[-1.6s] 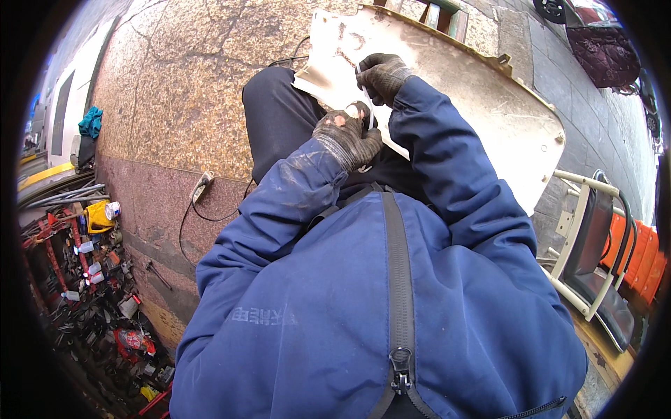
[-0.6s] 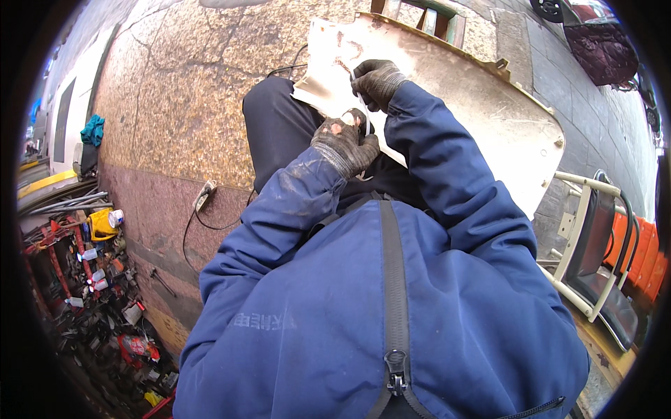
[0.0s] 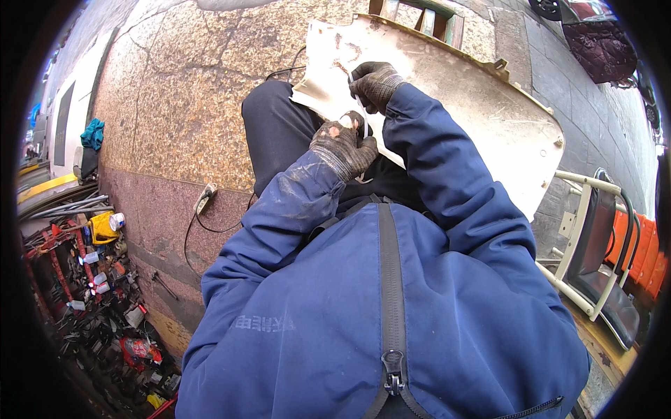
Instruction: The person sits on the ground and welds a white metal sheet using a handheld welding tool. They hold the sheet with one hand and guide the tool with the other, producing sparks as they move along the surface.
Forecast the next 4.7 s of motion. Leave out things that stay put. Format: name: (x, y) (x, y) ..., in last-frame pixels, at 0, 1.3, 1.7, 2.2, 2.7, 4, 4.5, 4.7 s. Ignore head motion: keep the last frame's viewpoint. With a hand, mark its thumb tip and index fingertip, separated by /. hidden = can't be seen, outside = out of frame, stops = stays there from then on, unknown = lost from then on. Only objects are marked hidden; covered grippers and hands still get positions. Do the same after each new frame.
thin white plastic strip: (365, 119) (364, 120) (364, 120) (365, 118) (364, 112) (365, 103) (365, 99) (364, 97)
left hand: (368, 140)/(358, 130) (368, 138)/(358, 131) (367, 140)/(358, 131) (368, 138)/(358, 130) (368, 131)/(358, 124) (370, 121)/(358, 114) (367, 116)/(359, 110) (368, 112)/(358, 108)
right hand: (351, 89)/(349, 85) (349, 89)/(349, 86) (350, 89)/(349, 85) (350, 87)/(350, 84) (349, 80)/(347, 76) (351, 73)/(350, 69) (349, 67)/(350, 64) (349, 65)/(349, 62)

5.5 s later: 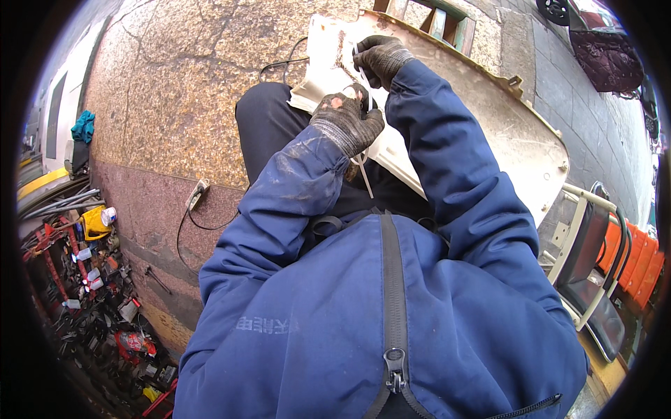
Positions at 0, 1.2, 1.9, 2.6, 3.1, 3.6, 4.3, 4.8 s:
thin white plastic strip: (369, 96) (373, 95) (379, 103) (393, 123) (399, 137) (406, 148) stops
left hand: (372, 113)/(362, 109) (374, 112)/(364, 106) (383, 120)/(368, 114) (397, 148)/(383, 135) (406, 168)/(390, 154) (414, 182)/(398, 162) stops
right hand: (352, 59)/(352, 55) (354, 58)/(355, 56) (362, 67)/(364, 64) (378, 88)/(378, 85) (378, 107)/(375, 102) (385, 123)/(384, 118) stops

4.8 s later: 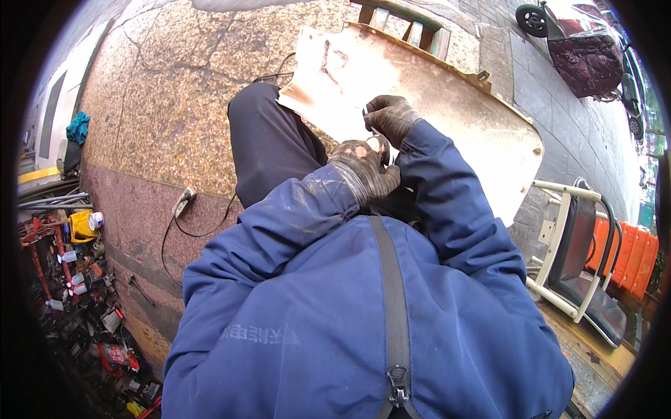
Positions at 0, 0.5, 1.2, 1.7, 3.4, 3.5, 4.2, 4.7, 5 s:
thin white plastic strip: (386, 144) (387, 145) (384, 141) (391, 149) (397, 157) (397, 157) (398, 158) (402, 162) (407, 166)
left hand: (392, 172)/(378, 157) (396, 172)/(380, 160) (391, 170)/(378, 151) (396, 179)/(386, 164) (403, 183)/(389, 176) (403, 183)/(389, 176) (402, 190)/(390, 177) (404, 195)/(395, 176) (403, 201)/(400, 180)
right hand: (367, 123)/(365, 119) (367, 124)/(366, 120) (364, 117)/(362, 112) (370, 128)/(369, 123) (377, 137)/(375, 131) (378, 137)/(375, 131) (381, 139)/(380, 135) (386, 151)/(382, 144) (389, 146)/(387, 141)

